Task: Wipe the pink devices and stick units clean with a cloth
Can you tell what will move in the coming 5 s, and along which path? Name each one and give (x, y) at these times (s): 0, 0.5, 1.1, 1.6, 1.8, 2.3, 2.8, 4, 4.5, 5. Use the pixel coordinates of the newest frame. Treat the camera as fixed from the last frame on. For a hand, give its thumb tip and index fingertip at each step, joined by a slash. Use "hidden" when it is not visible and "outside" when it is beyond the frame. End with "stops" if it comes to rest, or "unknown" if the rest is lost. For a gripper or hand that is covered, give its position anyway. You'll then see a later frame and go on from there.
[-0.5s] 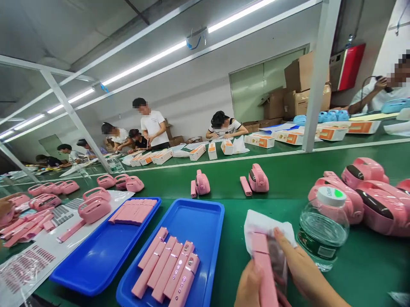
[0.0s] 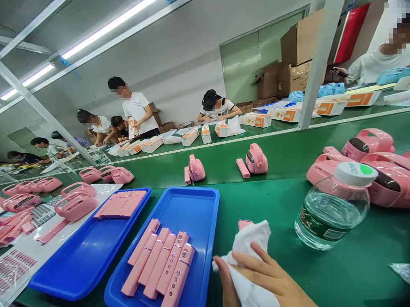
white wiping cloth: (250, 260) (260, 268) (291, 238) (278, 268) (273, 260) (271, 253) (272, 253) (251, 294) (280, 233) (279, 290)
pink stick unit: (245, 229) outside (266, 291) (230, 258) (223, 235) (216, 204) (221, 210) stops
pink stick unit: (178, 276) (178, 276) (178, 276) (178, 276) (178, 276) (178, 276) (181, 250) hidden (268, 284) (252, 277)
left hand: (227, 257)/(243, 239) (255, 264)/(269, 268) (232, 260)/(278, 289) (223, 238)/(238, 253) (221, 225)/(226, 229) (223, 213)/(216, 205) (182, 258)/(177, 249) unknown
right hand: (249, 294)/(230, 273) (265, 291)/(245, 250) (292, 234)/(269, 218) (279, 261)/(261, 270) (268, 249)/(255, 245) (272, 243)/(261, 242) (274, 231)/(262, 237) outside (282, 235)/(265, 230) (289, 273)/(271, 271)

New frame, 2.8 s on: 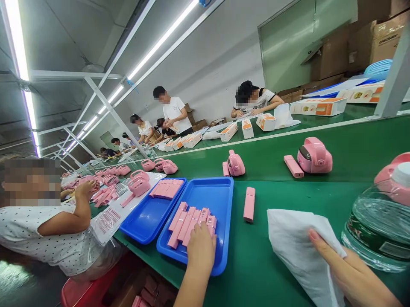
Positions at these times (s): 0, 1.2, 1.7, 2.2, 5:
white wiping cloth: (301, 249) (270, 271) (312, 231) (300, 275) (311, 241)
pink stick unit: (211, 225) hidden (283, 265) (262, 247) (262, 245)
right hand: (305, 228)/(292, 234) (277, 302)/(259, 284) (313, 232)/(296, 226) (313, 264)/(296, 261) (316, 226)/(309, 218)

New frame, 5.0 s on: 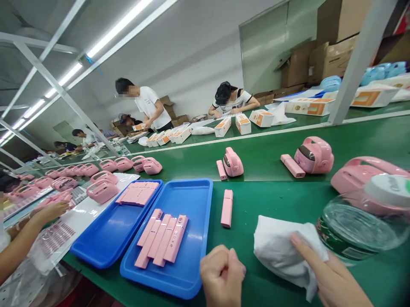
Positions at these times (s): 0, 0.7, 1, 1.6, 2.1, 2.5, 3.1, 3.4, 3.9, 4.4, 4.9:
white wiping cloth: (285, 249) (279, 256) (277, 257) (280, 256) (280, 261) outside (291, 290) (301, 240) (281, 299) (260, 263) (272, 264)
pink stick unit: (241, 271) (218, 268) (208, 295) (244, 288) (223, 293) (234, 281) (260, 280) (260, 284) (229, 262) (235, 223) (239, 202)
left hand: (227, 247)/(235, 283) (190, 256)/(186, 243) (187, 245)/(187, 231) (240, 268)/(257, 296) (186, 252)/(196, 252) (200, 245)/(203, 246) (253, 276)/(253, 262) (245, 268)/(258, 267) (227, 260)/(241, 253) unknown
right hand: (290, 234)/(282, 223) (281, 236)/(272, 230) (281, 238)/(273, 232) (282, 243)/(271, 232) (281, 239)/(272, 233) (273, 254)/(258, 249) (284, 249)/(276, 265) (305, 261)/(275, 239) (283, 302)/(249, 278) (268, 275)/(252, 270) (269, 270)/(275, 281)

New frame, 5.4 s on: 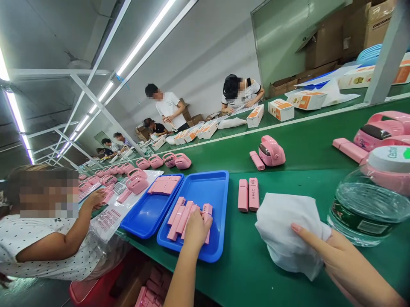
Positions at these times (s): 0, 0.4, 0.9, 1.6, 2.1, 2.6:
white wiping cloth: (288, 232) (297, 221) (268, 226) (297, 229) (296, 224) (297, 225)
pink stick unit: (207, 217) (245, 231) (270, 262) (252, 236) (261, 241) (265, 246)
left hand: (209, 217)/(206, 214) (245, 218)/(246, 211) (241, 214)/(274, 217) (243, 220)/(259, 221) (252, 223)/(275, 227) (251, 223)/(280, 247)
right hand: (290, 222)/(281, 218) (300, 216)/(292, 207) (288, 245)/(266, 221) (303, 211)/(294, 203) (303, 211)/(292, 205) (303, 216)/(291, 206)

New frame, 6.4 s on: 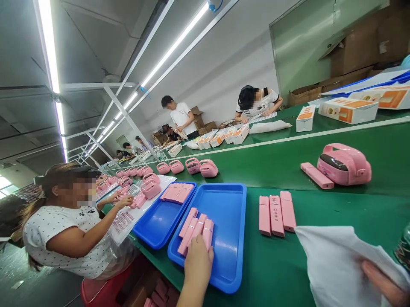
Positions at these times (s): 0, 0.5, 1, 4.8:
white wiping cloth: hidden (357, 261) (305, 288) (355, 261)
pink stick unit: (207, 233) (305, 270) (304, 247) (299, 210)
pink stick unit: (188, 236) (188, 236) (188, 236) (284, 283)
left hand: (207, 245)/(206, 241) (311, 303)/(303, 274) (250, 246)/(302, 256) (280, 271)/(282, 262)

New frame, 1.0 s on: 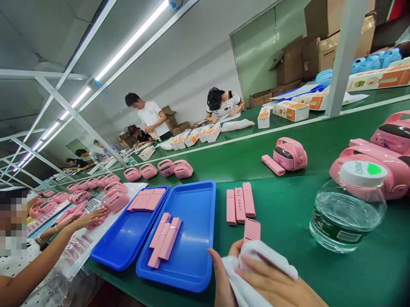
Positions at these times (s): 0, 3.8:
white wiping cloth: (256, 269) (291, 233)
pink stick unit: (252, 234) (254, 199)
pink stick unit: (159, 246) (239, 272)
left hand: (213, 243)/(256, 240) (239, 260)/(243, 250)
right hand: (261, 300)/(241, 276) (286, 245)/(276, 228)

